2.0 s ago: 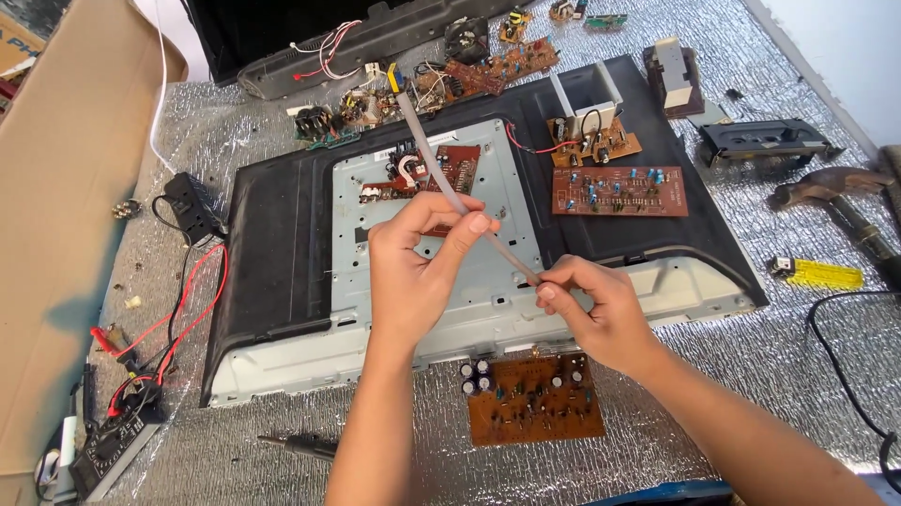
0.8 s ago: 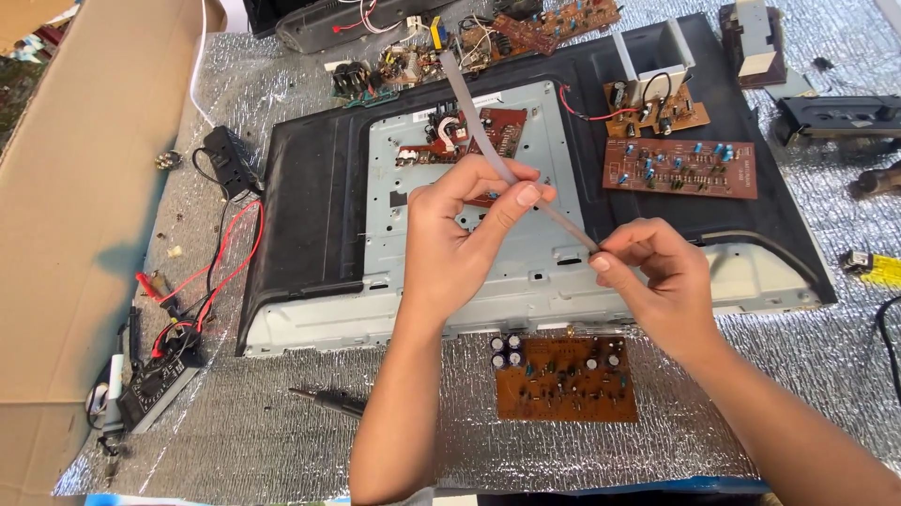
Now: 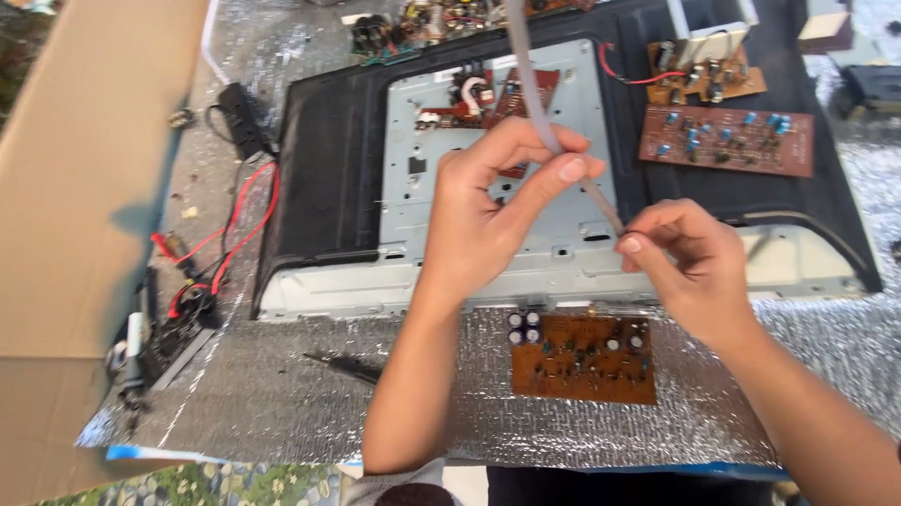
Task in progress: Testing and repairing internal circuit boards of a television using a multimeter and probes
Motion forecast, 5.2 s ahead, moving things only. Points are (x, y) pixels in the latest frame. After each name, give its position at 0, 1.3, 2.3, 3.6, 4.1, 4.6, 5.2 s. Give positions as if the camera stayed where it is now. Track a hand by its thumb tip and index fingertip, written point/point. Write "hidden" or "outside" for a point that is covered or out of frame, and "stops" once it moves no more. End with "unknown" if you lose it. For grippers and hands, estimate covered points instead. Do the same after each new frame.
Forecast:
translucent hot glue stick: (542, 126) (521, 138) (564, 130) (572, 138) (567, 168) (598, 177) (629, 192)
left hand: (582, 171)/(580, 148) (558, 164)/(575, 139) (590, 175)/(579, 161) (596, 183)/(578, 178) (586, 186)/(556, 176) (603, 218)/(571, 209) (619, 237)/(585, 227)
right hand: (625, 248)/(634, 237) (649, 255)/(662, 245) (762, 206)/(745, 205) (737, 213)/(785, 181) (737, 214)/(772, 174) (689, 219)/(711, 193) (583, 268)/(590, 241)

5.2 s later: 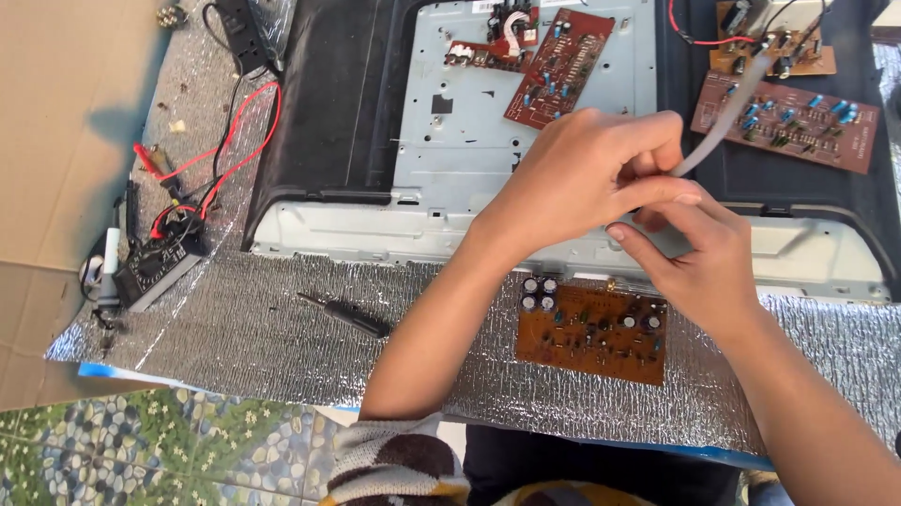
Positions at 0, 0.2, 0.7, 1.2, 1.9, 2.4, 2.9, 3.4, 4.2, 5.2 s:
translucent hot glue stick: (701, 152) (695, 156) (674, 163) (609, 169) (632, 158) (522, 58) (723, 141) outside hidden hidden
left hand: (694, 201)/(653, 186) (682, 205)/(649, 187) (655, 218)/(622, 188) (612, 219)/(579, 213) (651, 227)/(615, 200) (565, 77)/(554, 69) (728, 187)/(707, 184) (543, 3)/(586, 55) (399, 371)/(389, 328) (470, 366)/(470, 355)
right hand: (618, 234)/(633, 205) (618, 228)/(627, 219) (612, 234)/(628, 230) (602, 232)/(612, 213) (634, 230)/(640, 200) (644, 223)/(662, 174) (658, 228)/(669, 196) outside (645, 280)/(628, 272) (708, 202)/(698, 186)

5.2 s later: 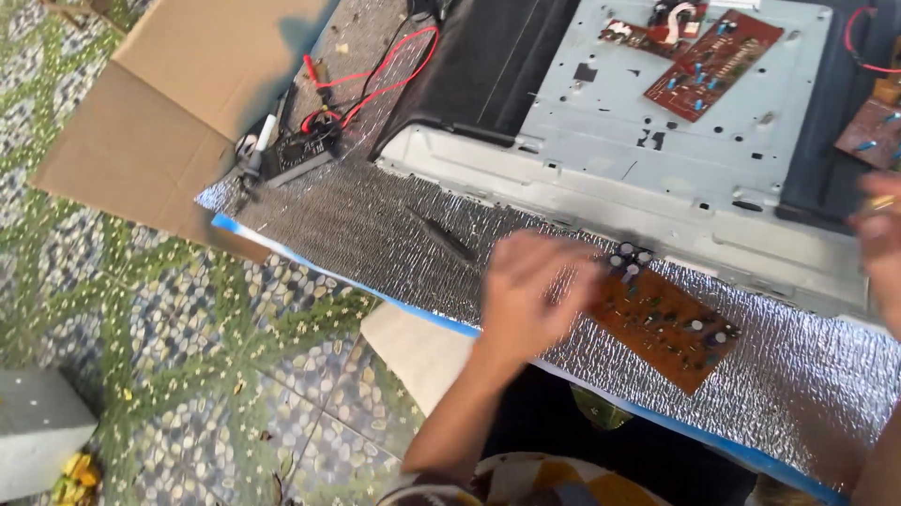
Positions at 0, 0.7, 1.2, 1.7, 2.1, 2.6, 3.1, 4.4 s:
red multimeter probe: (311, 73) (311, 73) (311, 73) (301, 82) (269, 29) (403, 92) (639, 202) (744, 229)
left hand: (582, 277)/(585, 267) (370, 204)/(360, 178) (310, 104)/(305, 88) (336, 120)/(332, 107) (274, 30)/(279, 23) (492, 50)/(456, 63) unknown
right hand: (827, 228)/(821, 210) (752, 253)/(743, 212) (782, 251)/(772, 234) (796, 270)/(786, 255) (767, 250)/(759, 230) (752, 251)/(774, 224) (667, 257)/(630, 266) (710, 290)/(709, 222)

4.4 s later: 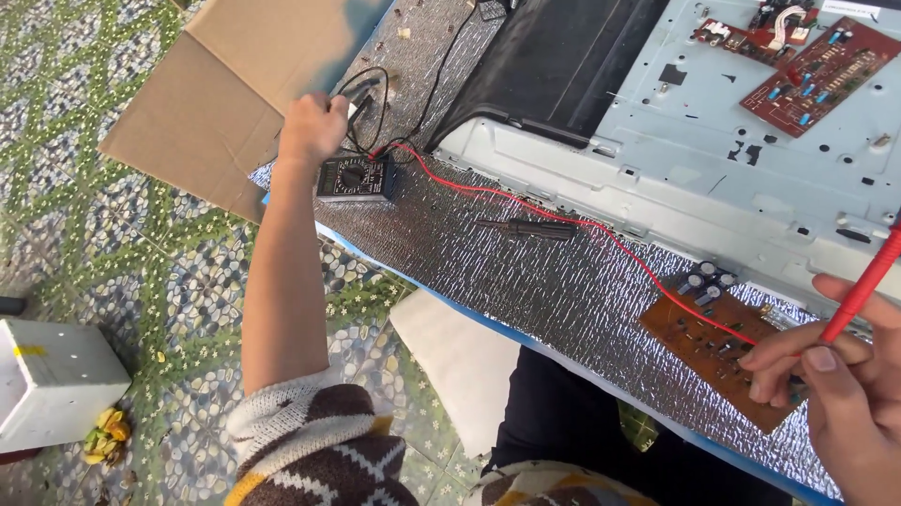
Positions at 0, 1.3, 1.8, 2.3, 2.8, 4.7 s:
left hand: (336, 101)/(333, 116) (425, 133)/(428, 145) (349, 69)/(354, 79) (372, 121)/(369, 141) (391, 142)/(378, 142) (407, 188)/(426, 183)

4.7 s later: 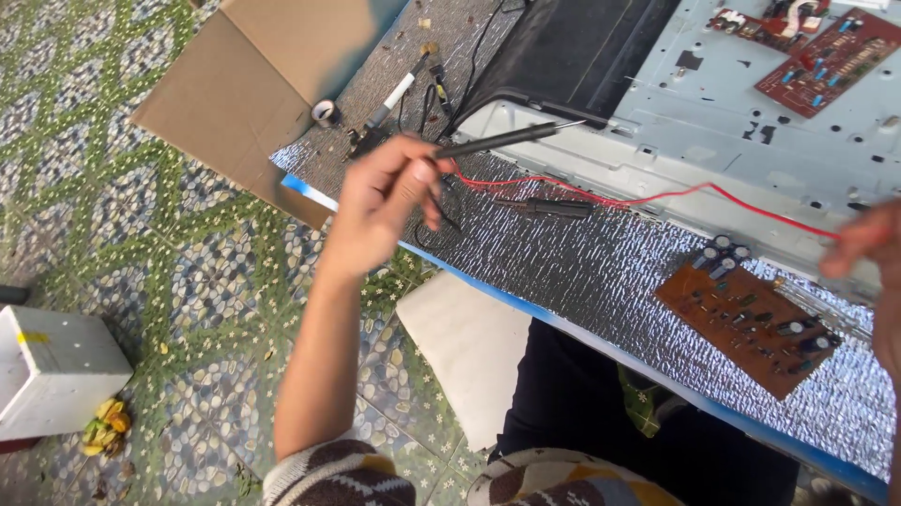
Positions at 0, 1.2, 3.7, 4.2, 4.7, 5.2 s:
small black screwdriver: (546, 207) (546, 207) (574, 237) (567, 222) stops
red multimeter probe: hidden (530, 33) (856, 185) (858, 227) hidden hidden
black multimeter probe: (507, 138) (876, 126) (851, 202) (846, 212) (842, 220) (838, 229)
black multimeter: (382, 163) (382, 163) (382, 163) (402, 162) (379, 152) (375, 158)
left hand: (430, 159)/(447, 156) (534, 18)/(543, 18) (586, 257)/(591, 250) (412, 146)/(408, 144) (418, 183)/(413, 176) (395, 190)/(370, 184)
right hand: (842, 247)/(849, 237) (781, 147)/(739, 160) (886, 201)/(832, 197) (886, 238)/(840, 245) unknown

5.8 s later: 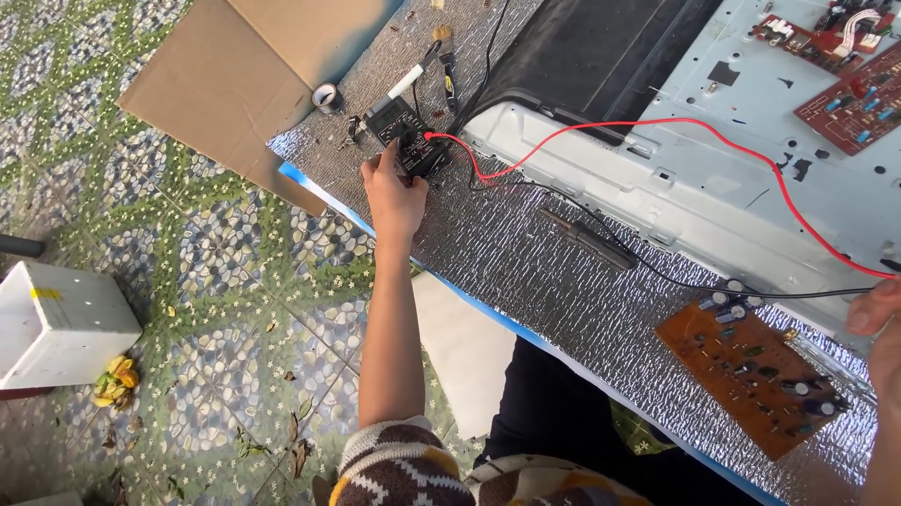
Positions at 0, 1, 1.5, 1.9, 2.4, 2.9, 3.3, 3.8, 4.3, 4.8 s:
black multimeter probe: (891, 264) (889, 261) (889, 265) (891, 270) (895, 271) (900, 264) (899, 259) (897, 263) (897, 263) outside
black multimeter: (407, 135) (421, 117) (430, 113) (436, 109) (442, 108) (442, 114) (440, 111) (431, 118) (426, 112) (433, 110)
left hand: (415, 184)/(394, 143) (422, 166)/(413, 122) (432, 159)/(426, 112) (436, 154)/(440, 117) (446, 151)/(444, 105) (435, 152)/(431, 114) (413, 156)/(429, 116) (398, 147)/(407, 117) (459, 126)/(402, 147) (473, 141)/(416, 131)
right hand: outside/(880, 296) outside/(876, 292) outside/(878, 282) outside/(883, 293) outside/(883, 298) outside/(890, 281) outside/(891, 273) outside/(883, 288) outside/(884, 276) outside

